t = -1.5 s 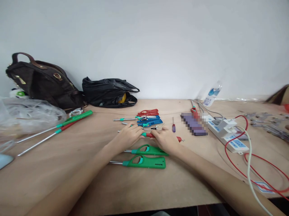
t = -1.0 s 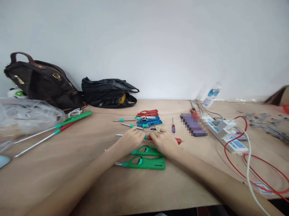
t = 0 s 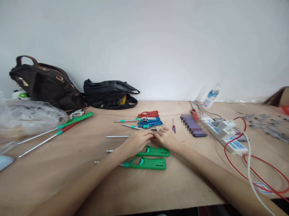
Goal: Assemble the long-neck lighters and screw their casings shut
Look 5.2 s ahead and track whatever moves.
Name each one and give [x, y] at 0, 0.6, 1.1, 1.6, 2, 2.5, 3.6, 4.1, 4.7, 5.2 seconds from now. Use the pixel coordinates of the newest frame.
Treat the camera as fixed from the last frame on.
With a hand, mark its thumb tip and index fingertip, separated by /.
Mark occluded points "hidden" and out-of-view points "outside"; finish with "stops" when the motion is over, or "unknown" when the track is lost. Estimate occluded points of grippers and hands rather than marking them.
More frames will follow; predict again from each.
purple-handled screwdriver: [174, 127] [174, 127] [174, 127] [174, 127] [174, 127] [174, 127] [174, 126] [170, 120] [162, 126] [162, 126]
left hand: [150, 141]/[154, 139] [148, 141]/[152, 144] stops
right hand: [156, 138]/[155, 138] [188, 141]/[184, 143] [185, 139]/[184, 143] [157, 135]/[159, 137] [156, 136]/[158, 138] [157, 138]/[159, 139] [171, 127]/[177, 128] [174, 113]/[175, 115] [164, 123]/[163, 124] [164, 123]/[163, 123]

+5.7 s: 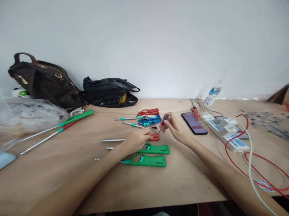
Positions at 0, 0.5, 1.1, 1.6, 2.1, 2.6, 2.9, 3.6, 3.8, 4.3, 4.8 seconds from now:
left hand: [149, 138]/[151, 141] [149, 137]/[151, 141] [148, 138]/[150, 140] [147, 138]/[152, 140] [146, 141]/[159, 139] stops
right hand: [165, 120]/[164, 121] [164, 121]/[163, 121] [157, 119]/[159, 119] [159, 120]/[159, 118] [159, 121]/[160, 121] [157, 122]/[162, 121] [158, 122]/[161, 121] [158, 123]/[162, 123] [158, 123]/[159, 122] [156, 125]/[163, 123] [159, 124]/[160, 122]

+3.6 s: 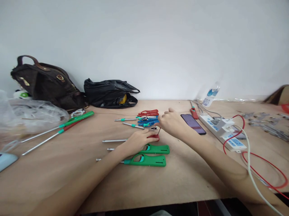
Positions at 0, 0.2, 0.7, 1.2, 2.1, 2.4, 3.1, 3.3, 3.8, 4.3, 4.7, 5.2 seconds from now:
purple-handled screwdriver: [161, 125] [161, 125] [162, 126] [161, 126] [162, 126] [162, 126] [161, 127] [162, 126] [161, 126] [161, 127] [159, 126] [174, 112]
right hand: [158, 123]/[162, 123] [158, 124]/[158, 123] [156, 126]/[162, 124] [159, 124]/[159, 122] [161, 123]/[163, 124] [164, 124]/[160, 126] [160, 125]/[159, 126] [159, 122]/[161, 121] [160, 125]/[159, 124] [162, 127]/[159, 127] [157, 125]/[160, 125] [175, 112]/[178, 112]

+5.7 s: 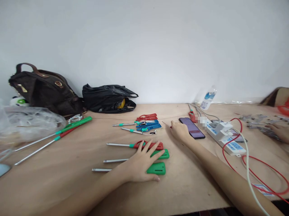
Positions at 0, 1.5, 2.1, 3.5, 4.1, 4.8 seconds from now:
blue lighter casing half: [149, 127] [149, 126] [147, 136] [152, 137] stops
metal lighter neck with teal collar and wiring: [133, 131] [132, 130] [133, 132] [134, 136] [137, 133] [137, 136]
left hand: [162, 185]/[166, 153] [146, 123]/[146, 125] [130, 134]/[129, 136] [132, 135]/[134, 138] [136, 133]/[137, 135] [137, 136]/[139, 137]
right hand: [174, 127]/[173, 127] [154, 125]/[153, 126] [155, 139]/[157, 139] [157, 135]/[157, 135] [161, 131]/[160, 132] [159, 136]/[157, 137]

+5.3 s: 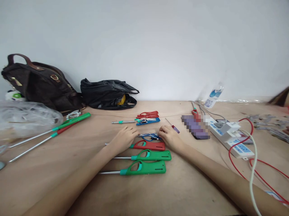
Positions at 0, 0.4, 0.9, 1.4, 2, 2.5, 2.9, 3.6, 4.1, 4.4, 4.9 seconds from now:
metal lighter neck with teal collar and wiring: [137, 136] [136, 136] [129, 136] stops
left hand: [135, 136]/[139, 136] [135, 136]/[139, 136] [138, 135]/[140, 137] [140, 136]/[140, 139] [143, 134]/[141, 137] [144, 134]/[146, 136] [144, 134]/[145, 138] [143, 134]/[146, 137] [143, 135]/[144, 136] [142, 136]/[148, 134] [141, 127]/[146, 128]
right hand: [159, 134]/[157, 137] [159, 135]/[157, 136] [160, 135]/[157, 136] [160, 134]/[156, 134] [154, 132]/[154, 135] [153, 133]/[153, 135] [155, 133]/[152, 135] [156, 133]/[152, 136] [155, 134]/[153, 136] [154, 133]/[152, 136] [156, 131]/[154, 134]

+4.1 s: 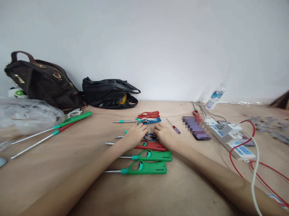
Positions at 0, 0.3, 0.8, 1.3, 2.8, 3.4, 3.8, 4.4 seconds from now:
small teal trigger piece: hidden hidden hidden [131, 131] [149, 134] stops
left hand: [143, 134]/[145, 135] [142, 136]/[149, 134] [142, 127]/[147, 128] [130, 132]/[134, 130] [146, 134]/[148, 135] [150, 134]/[149, 133] [148, 132]/[149, 132] [148, 135]/[151, 135]

